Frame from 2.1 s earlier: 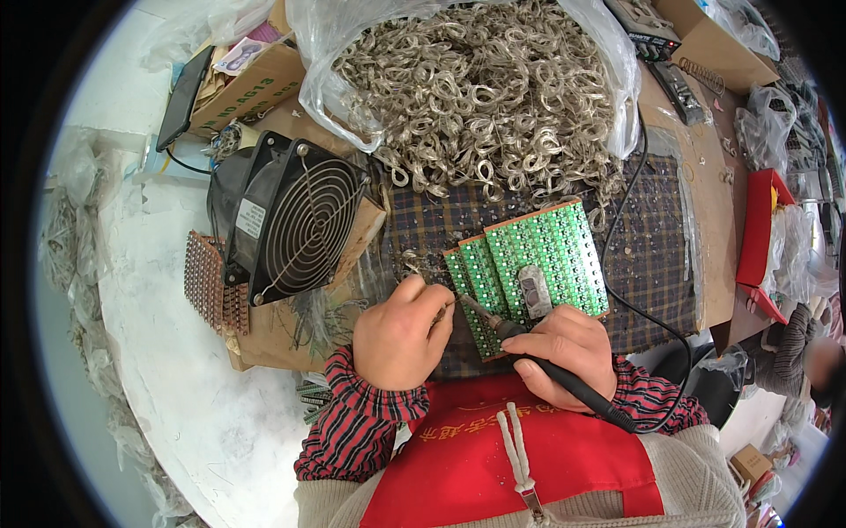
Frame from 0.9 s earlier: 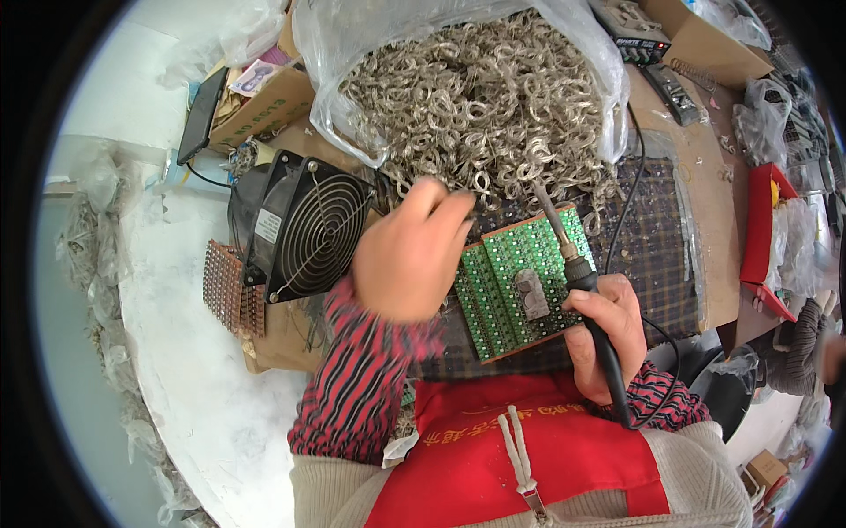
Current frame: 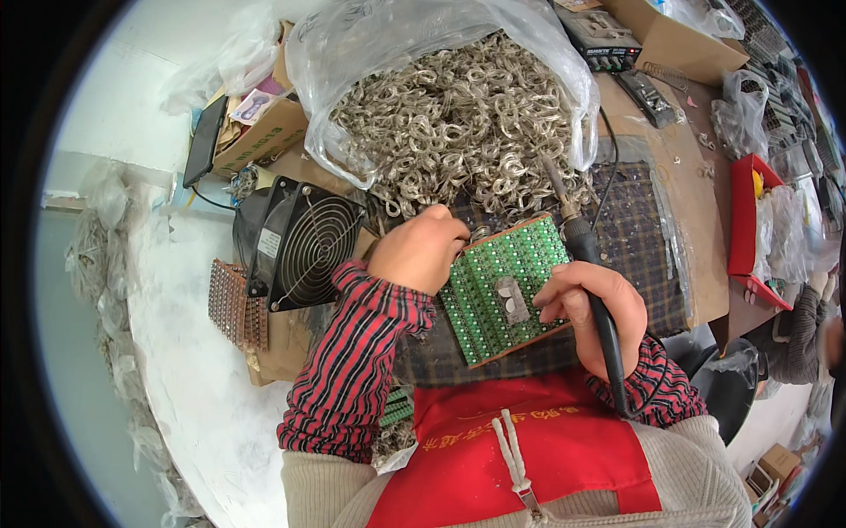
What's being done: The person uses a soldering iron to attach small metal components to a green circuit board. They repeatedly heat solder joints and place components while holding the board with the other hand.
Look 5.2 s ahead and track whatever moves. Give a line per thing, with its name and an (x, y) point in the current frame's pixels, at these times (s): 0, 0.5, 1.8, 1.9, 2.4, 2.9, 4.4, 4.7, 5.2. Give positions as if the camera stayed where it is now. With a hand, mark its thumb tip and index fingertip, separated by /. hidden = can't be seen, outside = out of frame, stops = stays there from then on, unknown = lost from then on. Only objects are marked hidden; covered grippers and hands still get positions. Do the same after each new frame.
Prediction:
black-handled soldering iron: (592, 282) (593, 272) (568, 278) (564, 286) (571, 288) (554, 292) (530, 369) stops
small coiled silver wire: hidden (472, 233) (488, 313) (487, 313) (488, 313) (479, 312) (434, 335) (436, 334) (441, 327)
left hand: (454, 240)/(456, 235) (465, 246)/(464, 245) (496, 318)/(482, 315) (494, 320)/(478, 317) (492, 313)/(487, 311) (501, 313)/(493, 306) (446, 327)/(441, 323) stops
right hand: (558, 294)/(552, 271) (543, 284)/(554, 247) (503, 306)/(528, 282) (504, 305)/(524, 287) (523, 306)/(541, 281) (515, 305)/(525, 284) (506, 372)/(498, 354) (509, 371)/(503, 352) (504, 366)/(498, 348)

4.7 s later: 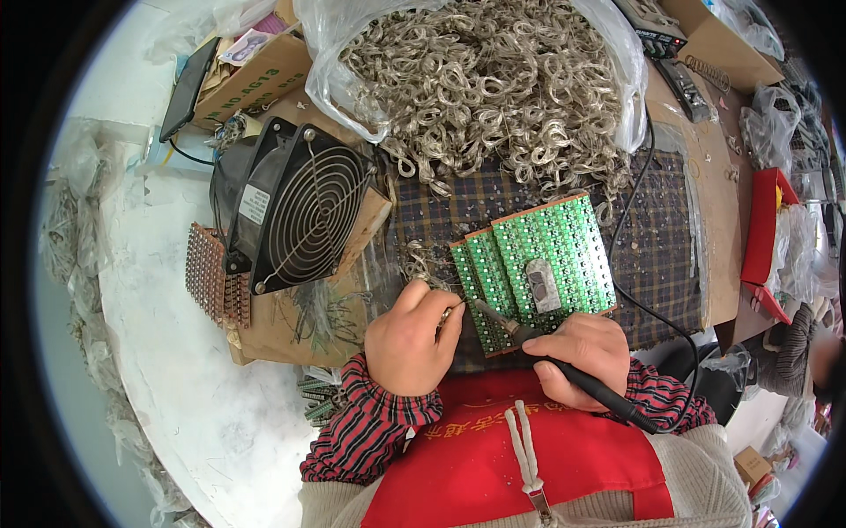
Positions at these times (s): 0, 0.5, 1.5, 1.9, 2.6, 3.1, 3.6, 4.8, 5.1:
black-handled soldering iron: (558, 360) (554, 358) (560, 358) (564, 358) (629, 290) (627, 240) (632, 256) (623, 278) (621, 289)
small coiled silver wire: hidden hidden hidden hidden (458, 181) (535, 219) (530, 255) (495, 290) (483, 294)
left hand: (458, 309)/(452, 305) (460, 308)/(451, 308) (458, 307)/(447, 308) (458, 311)/(449, 308) (473, 183)/(462, 178) (546, 228)/(531, 231) (537, 265)/(523, 261) (511, 296)/(500, 295) (500, 306)/(489, 304)
right hand: (532, 364)/(530, 345) (526, 358)/(524, 340) (533, 360)/(530, 342) (535, 361)/(535, 340) (596, 307)/(600, 264) (557, 247)/(591, 206) (556, 269)/(592, 238) (570, 284)/(596, 262) (565, 315)/(587, 279)

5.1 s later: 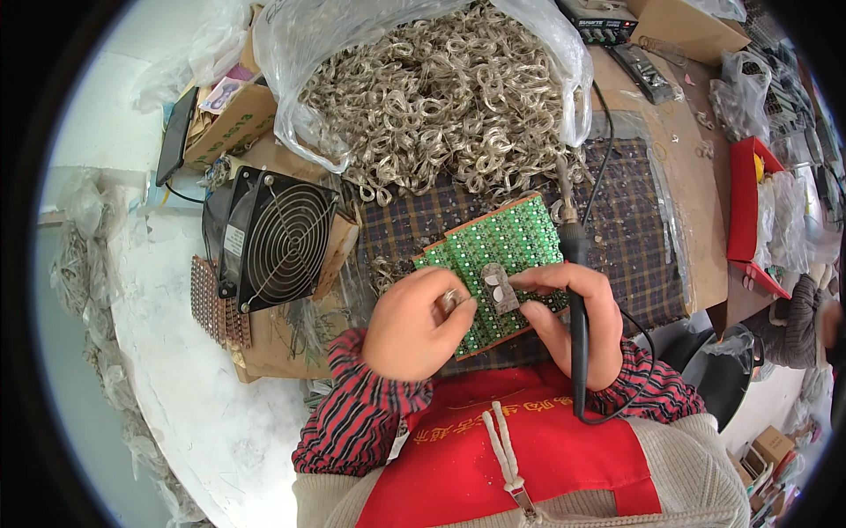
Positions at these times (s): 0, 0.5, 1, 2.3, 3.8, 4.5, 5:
black-handled soldering iron: (576, 284) (533, 380) (525, 374) (522, 368) (615, 249) (606, 255) (574, 165)
small coiled silver wire: (449, 301) (418, 340) (420, 333) (425, 328) hidden hidden hidden
small coiled silver wire: hidden hidden hidden hidden hidden (486, 187) (504, 154)
left hand: (467, 311)/(456, 309) (434, 331)/(429, 329) (435, 326)/(427, 325) (435, 324)/(427, 323) (458, 163)/(448, 166) (473, 185)/(468, 173) (471, 149)/(474, 143)
right hand: (524, 314)/(537, 277) (504, 384)/(498, 367) (499, 373)/(492, 361) (497, 369)/(491, 358) (581, 272)/(581, 228) (568, 269)/(561, 234) (513, 187)/(543, 131)

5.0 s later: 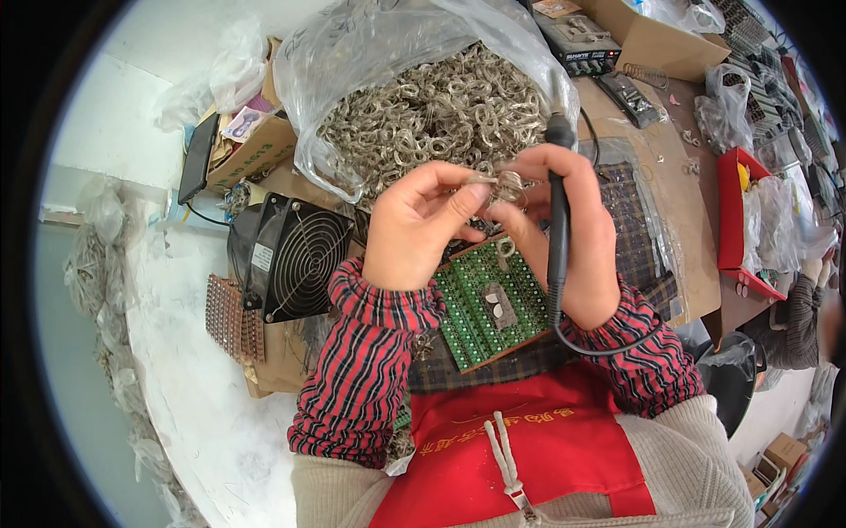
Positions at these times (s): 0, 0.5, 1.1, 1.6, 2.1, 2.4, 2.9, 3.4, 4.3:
black-handled soldering iron: (559, 191) (559, 219) (543, 280) (591, 271) (560, 286) (539, 284) (564, 297) (561, 305) (526, 388)
small coiled silver wire: (498, 185) (488, 211) (451, 277) (451, 302) (463, 311) (460, 310) (462, 317) (461, 316) (424, 354)
left hand: (470, 181)/(473, 176) (469, 218)/(472, 218) (468, 270)/(452, 275) (475, 305)/(466, 306) (477, 305)/(473, 304) (484, 309)/(480, 310) (482, 317)/(473, 317) (483, 311)/(472, 311) (439, 343)/(435, 344)
right hand: (507, 213)/(531, 163) (488, 237)/(515, 189) (494, 300)/(503, 286) (522, 289)/(544, 263) (508, 300)/(520, 273) (501, 299)/(505, 272) (517, 312)/(531, 289) (515, 320)/(531, 296) (505, 389)/(496, 376)

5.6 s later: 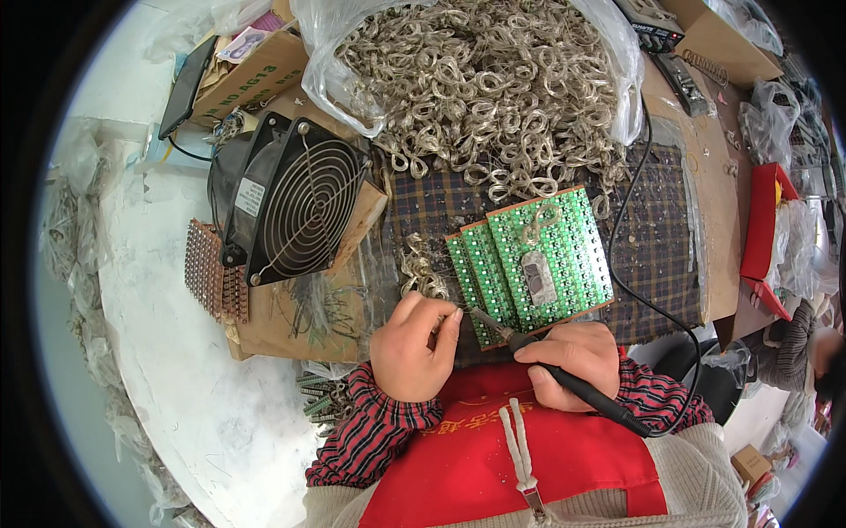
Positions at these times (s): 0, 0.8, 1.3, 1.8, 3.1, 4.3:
black-handled soldering iron: (554, 370) (574, 356) (616, 321) (640, 216) (622, 264) (605, 288)
small coiled silver wire: hidden hidden hidden (555, 201) (487, 269) (489, 298)
left hand: (456, 314)/(450, 315) (456, 327)/(449, 313) (484, 178)/(477, 164) (549, 217)/(535, 157) (529, 274)/(519, 272) (531, 303)/(515, 300)
right hand: (527, 368)/(524, 355) (550, 365)/(549, 345) (577, 342)/(589, 310) (567, 220)/(605, 188) (567, 272)/(583, 233) (548, 305)/(578, 282)

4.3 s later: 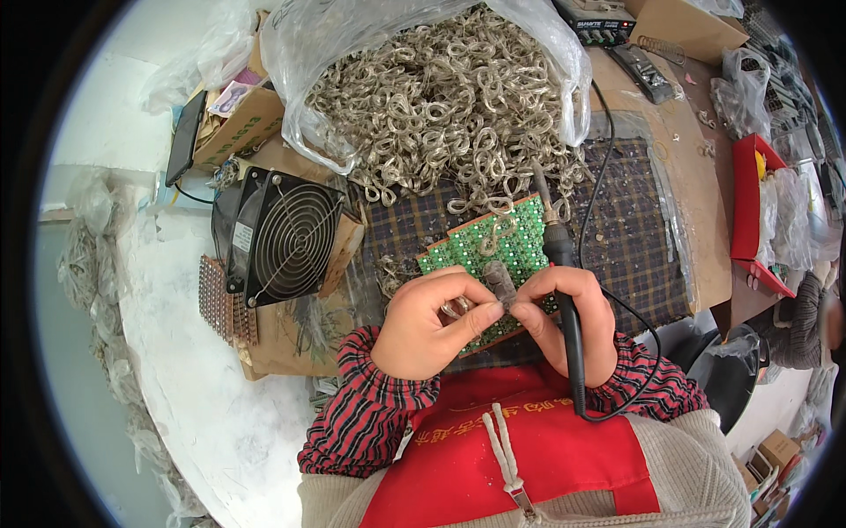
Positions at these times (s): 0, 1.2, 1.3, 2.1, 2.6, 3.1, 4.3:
black-handled soldering iron: (564, 288) (531, 381) (531, 381) (528, 376) (538, 370) (552, 368) (537, 376)
small coiled silver wire: (457, 308) (421, 346) (421, 346) (423, 345) (424, 346) (415, 347) (422, 318)
left hand: (496, 309)/(484, 307) (439, 331)/(430, 333) (439, 331)/(430, 333) (440, 331)/(430, 334) (439, 332)/(430, 335) (429, 346)/(421, 337) (440, 337)/(434, 336)
right hand: (511, 309)/(533, 284) (507, 377)/(498, 371) (507, 378)/(499, 371) (506, 376)/(500, 367) (514, 373)/(508, 363) (525, 373)/(521, 362) (511, 375)/(506, 367)

